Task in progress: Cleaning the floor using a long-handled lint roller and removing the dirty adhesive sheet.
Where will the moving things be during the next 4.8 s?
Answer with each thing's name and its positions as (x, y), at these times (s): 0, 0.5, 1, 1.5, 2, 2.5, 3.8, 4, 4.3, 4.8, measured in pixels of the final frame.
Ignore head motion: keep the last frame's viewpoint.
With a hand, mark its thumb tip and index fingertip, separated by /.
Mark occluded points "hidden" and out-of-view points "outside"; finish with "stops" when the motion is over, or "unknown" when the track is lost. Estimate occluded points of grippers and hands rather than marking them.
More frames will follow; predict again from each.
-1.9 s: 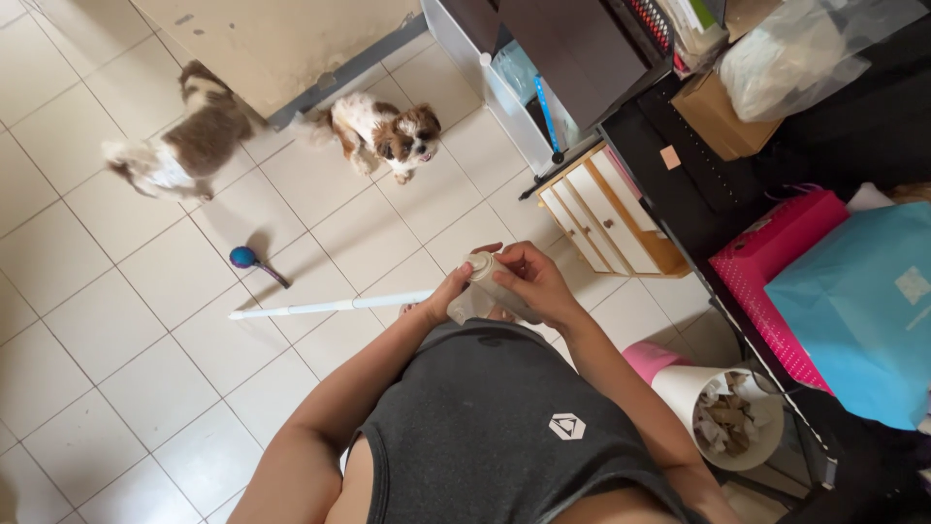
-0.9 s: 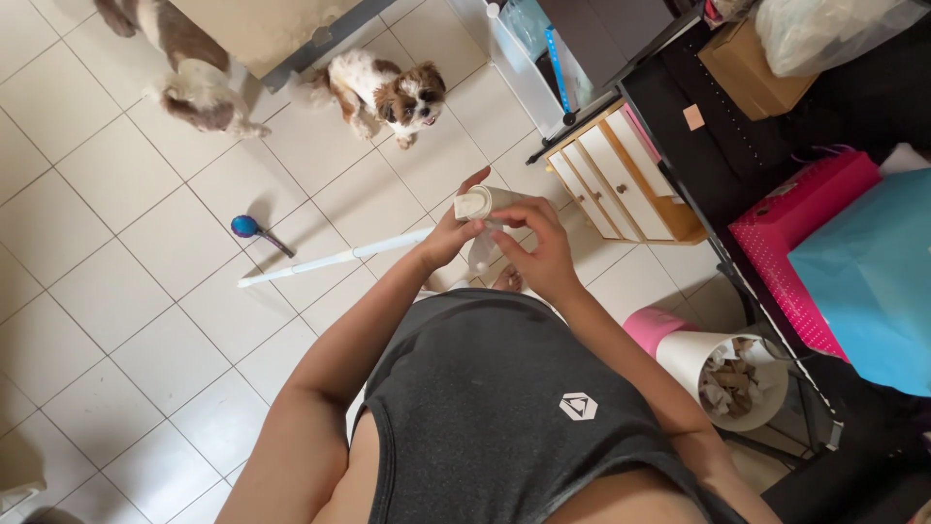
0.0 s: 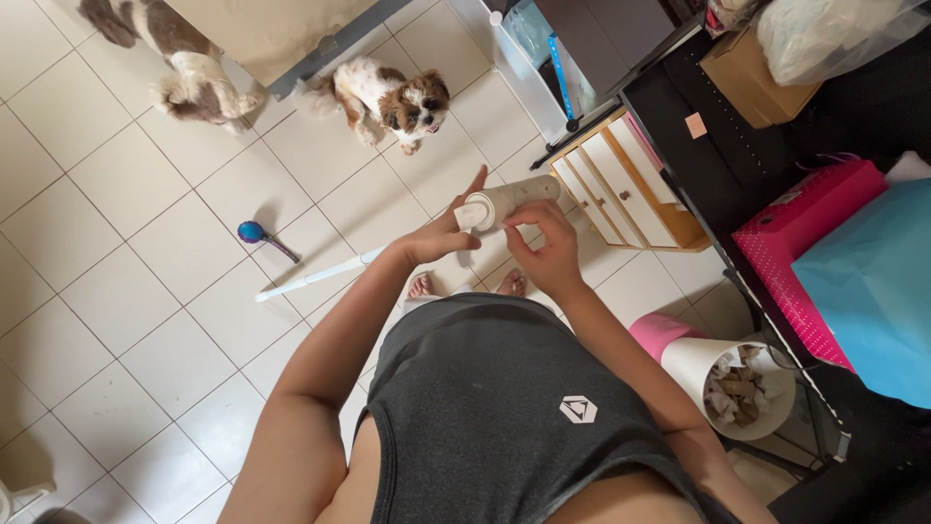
white long-handled lint roller: (378, 255) (381, 264) (379, 284) (378, 286) (375, 292) (378, 291) (377, 298) (376, 299) (373, 302) (353, 312)
dirty adhesive sheet: (516, 201) (524, 196) (501, 218) (497, 221) (511, 207) (508, 214) (529, 209) (520, 237) (519, 230) (536, 234)
left hand: (476, 238)/(479, 164) (485, 213)/(494, 179) (476, 218)/(496, 184) (499, 222)/(488, 172) (490, 221)/(497, 179) (494, 226)/(496, 188) (489, 235)/(487, 227) (496, 239)/(493, 232) (498, 239)/(495, 223) (499, 244)/(497, 230)
right hand: (509, 230)/(512, 222) (509, 227)/(507, 219) (520, 216)/(524, 207) (515, 224)/(508, 211) (523, 220)/(522, 194) (518, 216)/(530, 199) (556, 212)/(560, 213) (530, 238)/(533, 230) (536, 241)/(543, 227) (558, 238)/(560, 226)

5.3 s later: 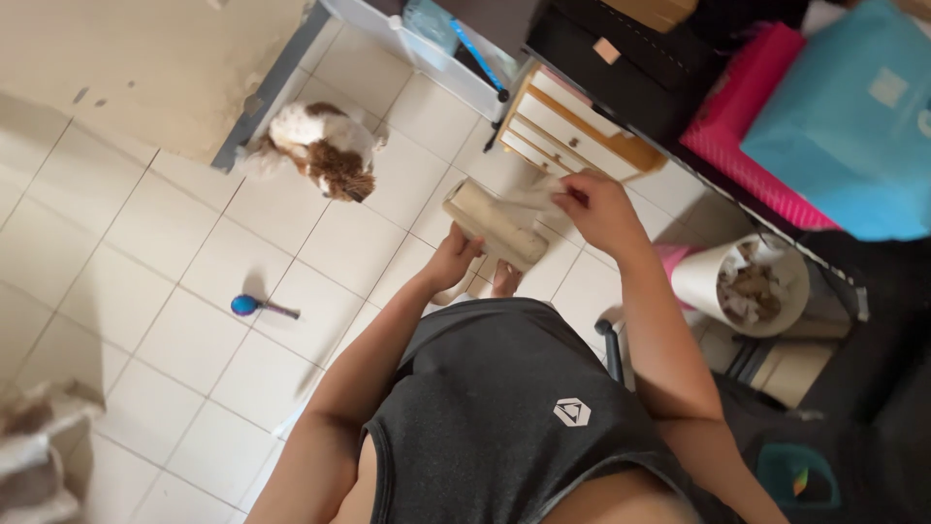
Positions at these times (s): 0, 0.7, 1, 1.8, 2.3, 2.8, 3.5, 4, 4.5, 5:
white long-handled lint roller: (364, 327) (519, 271) (561, 277) (626, 296) (629, 300) (638, 274) (472, 316) (459, 307) (576, 339) (556, 295)
dirty adhesive sheet: (529, 204) (565, 278) (636, 300) (734, 322) (670, 321) hidden hidden hidden hidden hidden
left hand: (480, 237)/(475, 225) (516, 279)/(509, 265) (554, 282)/(545, 269) (622, 294)/(609, 276) (627, 296)/(613, 277) (631, 275)/(607, 252) (348, 400)/(329, 395) (441, 334)/(437, 346) (544, 313)/(553, 297) (541, 311)/(543, 304)
right hand: (556, 200)/(561, 191) (584, 280)/(579, 273) (657, 305)/(655, 299) (741, 343)/(748, 327) (655, 320)/(662, 320) (527, 278)/(528, 263) (544, 302)/(535, 308) (431, 383)/(424, 361) (548, 450)/(570, 446) (562, 396)/(569, 411)

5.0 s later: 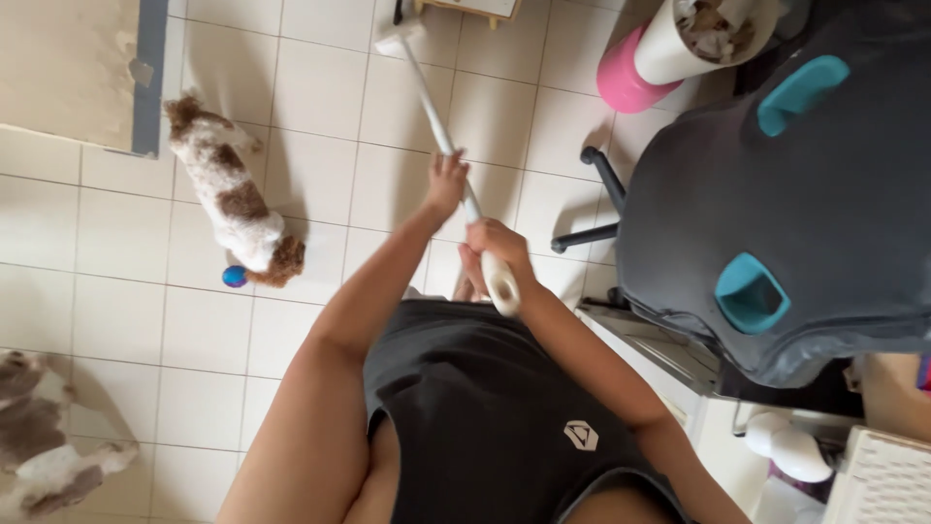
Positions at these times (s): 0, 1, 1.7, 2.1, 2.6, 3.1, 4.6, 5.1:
white long-handled lint roller: (444, 143) (487, 127) (560, 123) (559, 118) (542, 131) (521, 137) (274, 122) (176, 87)
left hand: (471, 173)/(476, 165) (511, 201)/(520, 204) (562, 182)/(553, 190) (556, 171)/(545, 188) (557, 221)/(560, 212) (549, 233)/(560, 217) (350, 172)/(344, 134) (288, 156)/(279, 127)
right hand: (465, 247)/(476, 258) (537, 264)/(550, 288) (505, 222)/(505, 227) (522, 197)/(529, 213) (610, 204)/(626, 227) (598, 226)/(618, 243) (266, 223)/(280, 233) (133, 192)/(155, 192)

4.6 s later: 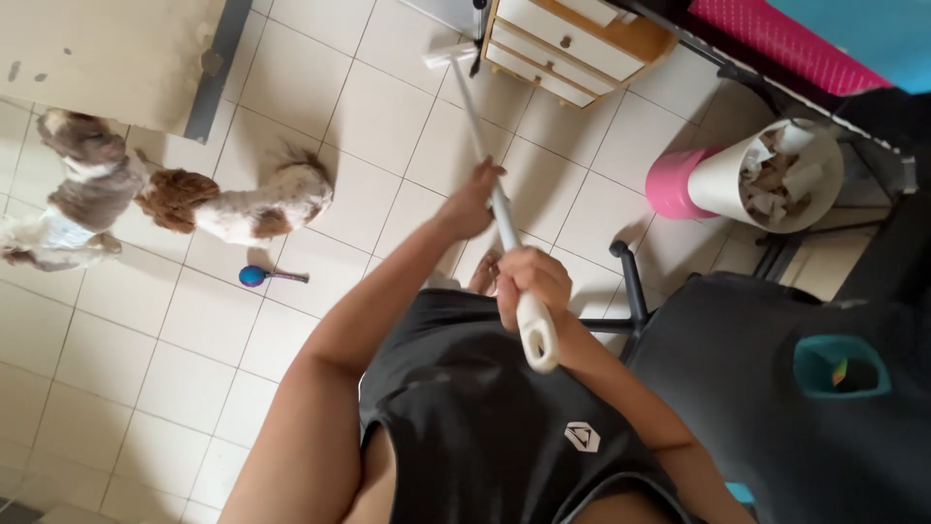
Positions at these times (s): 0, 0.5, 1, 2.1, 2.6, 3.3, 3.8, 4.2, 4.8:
white long-handled lint roller: (483, 157) (450, 118) (408, 70) (444, 115) (467, 101) (445, 98) (439, 116) (426, 133) (320, 38)
left hand: (498, 207)/(503, 170) (479, 188)/(483, 161) (440, 140)/(438, 116) (508, 176)/(495, 172) (500, 170)/(492, 162) (466, 154)/(462, 142) (469, 173)/(465, 165) (485, 173)/(475, 165) (388, 83)/(372, 45)
right hand: (504, 270)/(515, 283) (465, 236)/(486, 242) (385, 269)/(393, 224) (435, 304)/(452, 243) (412, 294)/(418, 242) (350, 249)/(333, 213) (363, 286)/(346, 252) (413, 308)/(400, 227) (382, 103)/(381, 101)

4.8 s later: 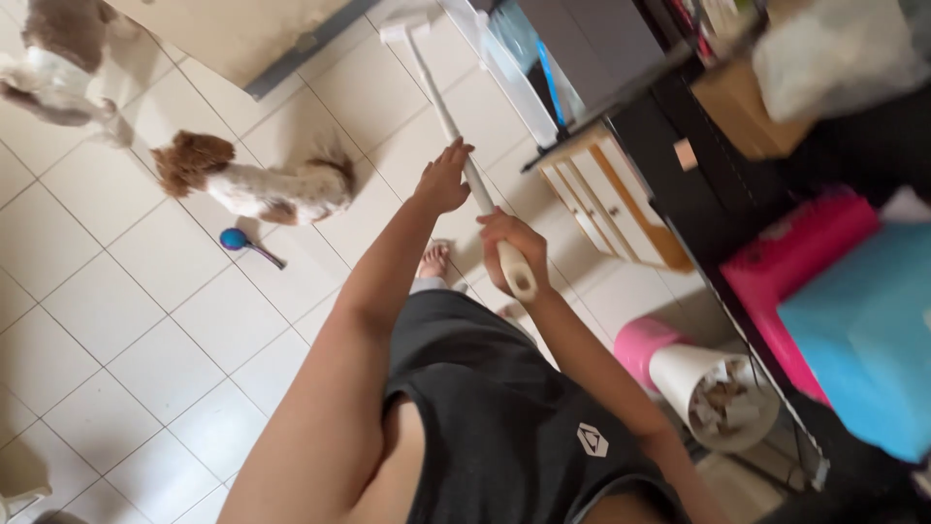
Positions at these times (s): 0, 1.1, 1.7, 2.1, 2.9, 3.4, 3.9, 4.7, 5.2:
white long-handled lint roller: (452, 138) (544, 14) (562, 26) (530, 93) (317, 189) (264, 203) (318, 190) (372, 286) (383, 307)
left hand: (468, 182)/(476, 150) (604, 64)/(574, 22) (601, 72)/(580, 45) (568, 116)/(565, 92) (380, 201)/(372, 186) (350, 208)/(335, 194) (393, 218)/(377, 186) (464, 264)/(449, 249) (472, 271)/(458, 256)
right hand: (487, 240)/(489, 242) (619, 30)/(623, 37) (608, 55)/(611, 57) (639, 88)/(645, 103) (373, 239)/(388, 236) (308, 265)/(325, 262) (359, 260)/(373, 261) (404, 298)/(434, 301) (411, 305)/(437, 293)

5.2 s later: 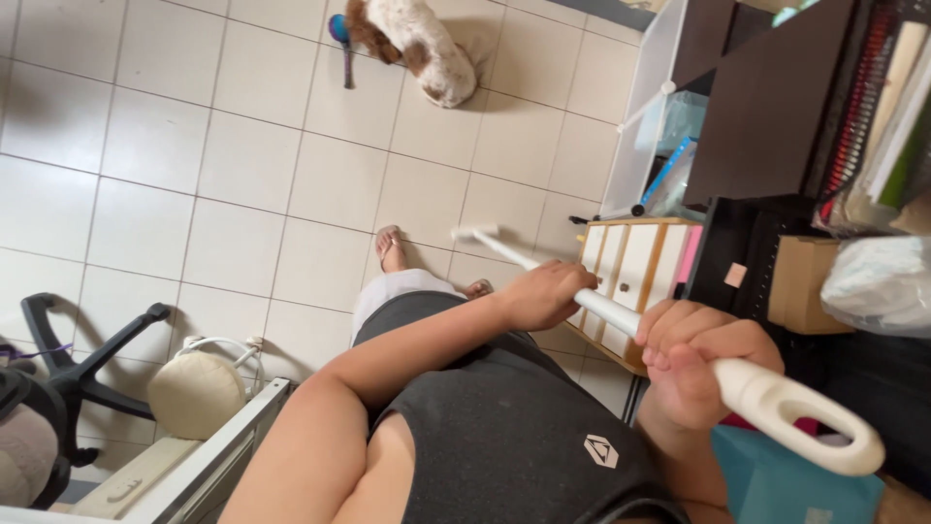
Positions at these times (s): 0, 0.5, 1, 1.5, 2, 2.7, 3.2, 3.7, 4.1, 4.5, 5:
white long-handled lint roller: (535, 269) (438, 185) (425, 181) (402, 165) (403, 180) (404, 330) (405, 424) (445, 475) (407, 479) (487, 493) (391, 485)
left hand: (582, 300)/(592, 283) (490, 228)/(493, 209) (485, 219)/(487, 200) (455, 204)/(456, 189) (467, 212)/(473, 198) (467, 300)/(460, 290) (460, 370)/(442, 377) (487, 365)/(477, 373) (437, 394)/(428, 410) (488, 393)/(474, 416) (411, 409)/(406, 421)
right hand: (684, 349)/(696, 355) (503, 285)/(519, 296) (504, 276)/(517, 289) (441, 286)/(462, 297) (490, 296)/(511, 303) (511, 409)/(531, 400) (517, 523)/(523, 501) outside outside outside (498, 522)/(496, 519)

